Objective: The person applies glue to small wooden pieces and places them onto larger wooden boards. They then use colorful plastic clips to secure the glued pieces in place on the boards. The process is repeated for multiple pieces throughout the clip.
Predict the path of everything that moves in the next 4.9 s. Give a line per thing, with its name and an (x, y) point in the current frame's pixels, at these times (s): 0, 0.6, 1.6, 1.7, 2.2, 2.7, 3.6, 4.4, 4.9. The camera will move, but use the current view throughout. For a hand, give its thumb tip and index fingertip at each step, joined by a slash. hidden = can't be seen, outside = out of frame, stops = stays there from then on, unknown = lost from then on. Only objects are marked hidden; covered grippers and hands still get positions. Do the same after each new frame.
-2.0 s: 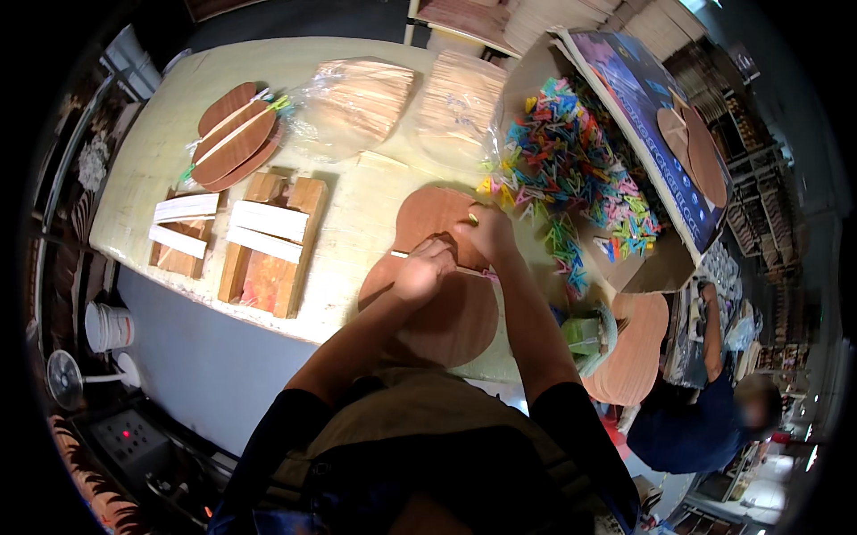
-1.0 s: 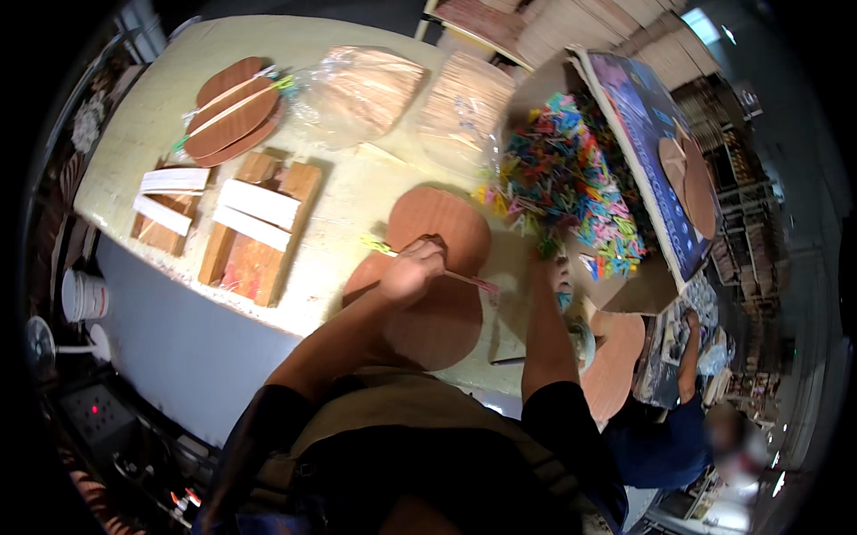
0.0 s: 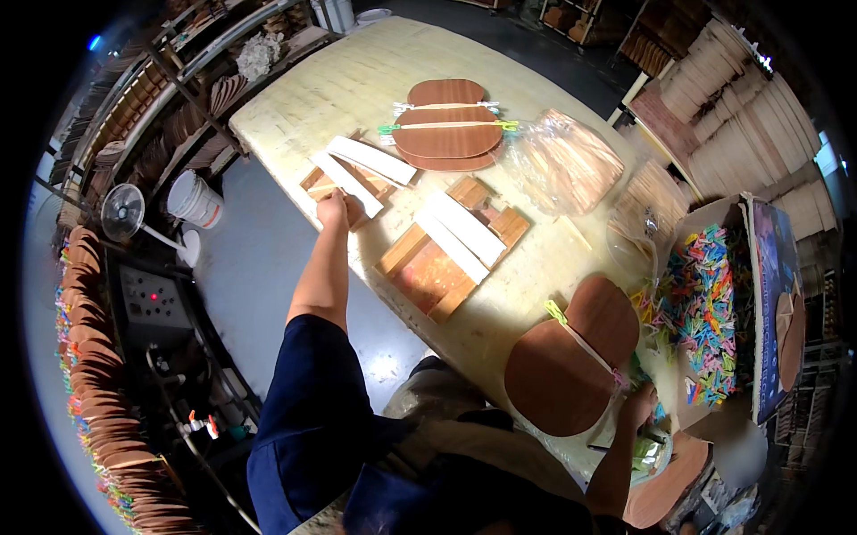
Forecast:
guitar-shaped wooden board: (573, 357) (573, 357) (573, 357) (573, 357) (573, 357) (573, 357) (566, 353) (442, 118) (450, 121)
guitar-shaped wooden board: (672, 479) (672, 479) (672, 479) (672, 479) (672, 479) (672, 479) (658, 478) (655, 428) (575, 356)
short wooden strip: (587, 348) (587, 348) (587, 348) (587, 348) (587, 348) (587, 348) (584, 340) (440, 101) (445, 101)
long wooden strip: (337, 187) (431, 224) (560, 376) (560, 376) (560, 375) (558, 372) (554, 368) (440, 118) (448, 122)
pink plastic clip: (620, 380) (620, 380) (620, 380) (620, 380) (620, 380) (620, 380) (620, 373) (482, 96) (489, 98)
green plastic clip: hidden (635, 388) (608, 414) (610, 414) (610, 414) (610, 414) (609, 411) (501, 111) (508, 115)
lime plastic clip: hidden hidden hidden hidden (628, 348) (529, 342) (519, 331) (382, 127) (391, 131)
left hand: (339, 190)/(341, 196) (433, 227)/(432, 224) (557, 372)/(558, 371) (558, 373)/(559, 372) (560, 372)/(560, 372) (554, 371)/(562, 371) (500, 376)/(500, 367) (401, 134)/(399, 139) (531, 346)/(534, 318)
right hand: (634, 390)/(642, 384) (627, 392)/(633, 389) (602, 417)/(600, 412) (614, 413)/(616, 410) (615, 350)/(621, 335) (500, 324)/(496, 319) (656, 504)/(647, 502) (630, 492)/(631, 491) (573, 421)/(574, 412)

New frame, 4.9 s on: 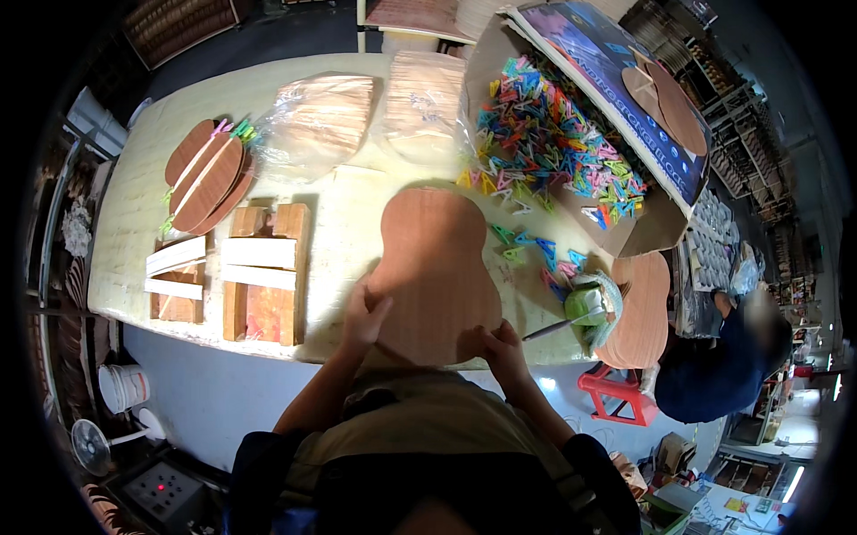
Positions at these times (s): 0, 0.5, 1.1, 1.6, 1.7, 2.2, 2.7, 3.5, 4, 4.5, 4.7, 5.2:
short wooden strip: hidden (263, 285) (341, 250) (438, 263) stops
long wooden strip: hidden hidden hidden hidden hidden hidden hidden hidden hidden (185, 289) (167, 264) (429, 305)
lime plastic clip: hidden hidden (515, 254) (490, 266) stops
mint green plastic clip: hidden hidden hidden hidden hidden (468, 207) (390, 234) (375, 259) stops
left hand: (389, 298)/(375, 273) (262, 289)/(255, 290) (336, 255)/(332, 254) (438, 262)/(439, 263) (436, 261)/(438, 262) (437, 262)/(437, 265) (441, 264)/(445, 259) (442, 262)/(442, 264) (205, 281)/(202, 281) (179, 289)/(180, 292) (173, 279)/(175, 280) (425, 305)/(426, 303)
right hand: (486, 331)/(483, 321) (511, 258)/(515, 242) (516, 256)/(517, 250) (497, 263)/(492, 261) (497, 260)/(490, 261) (477, 209)/(468, 197) (375, 223)/(374, 217) (518, 237)/(525, 227) (517, 254)/(524, 242) (518, 259)/(530, 253) (513, 261)/(531, 261) (529, 282)/(528, 279)

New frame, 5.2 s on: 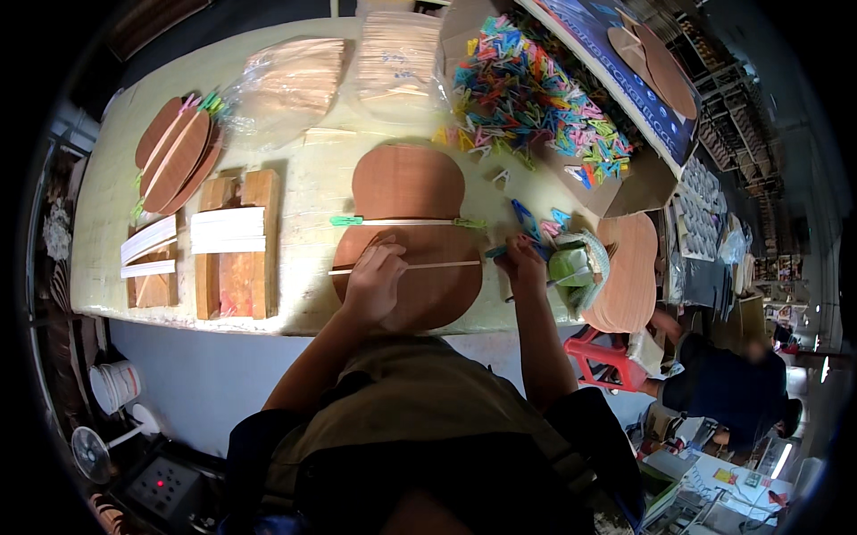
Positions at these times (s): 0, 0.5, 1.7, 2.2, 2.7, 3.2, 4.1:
guitar-shaped wooden board: (407, 241) (407, 241) (407, 241) (407, 241) (407, 241) (390, 238) (178, 151)
short wooden strip: (407, 222) (407, 222) (407, 222) (407, 222) (407, 222) (392, 217) (162, 144)
long wooden strip: (406, 267) (405, 268) (410, 263) (410, 263) (410, 263) (397, 262) (171, 160)
lime plastic clip: (469, 223) (469, 223) (469, 223) (469, 223) (469, 223) (460, 215) (194, 98)
mint green plastic clip: (345, 221) (345, 221) (345, 221) (345, 221) (345, 221) (327, 219) (140, 181)
teal plastic clip: (495, 251) (488, 265) (488, 265) (488, 265) (488, 265) (481, 258) (210, 102)
pale pink plastic clip: hidden hidden (384, 194) (332, 270) (332, 270) (316, 272) (139, 214)
left hand: (401, 267)/(402, 265) (403, 269)/(405, 268) (409, 270)/(412, 261) (408, 268)/(413, 258) (388, 275)/(393, 267) (357, 313)/(358, 302) (172, 198)/(157, 212)
right hand: (511, 242)/(509, 238) (508, 257)/(504, 254) (376, 186)/(380, 180) (323, 246)/(311, 241) (582, 205)/(595, 190) (629, 293)/(642, 305) (627, 326)/(634, 328)

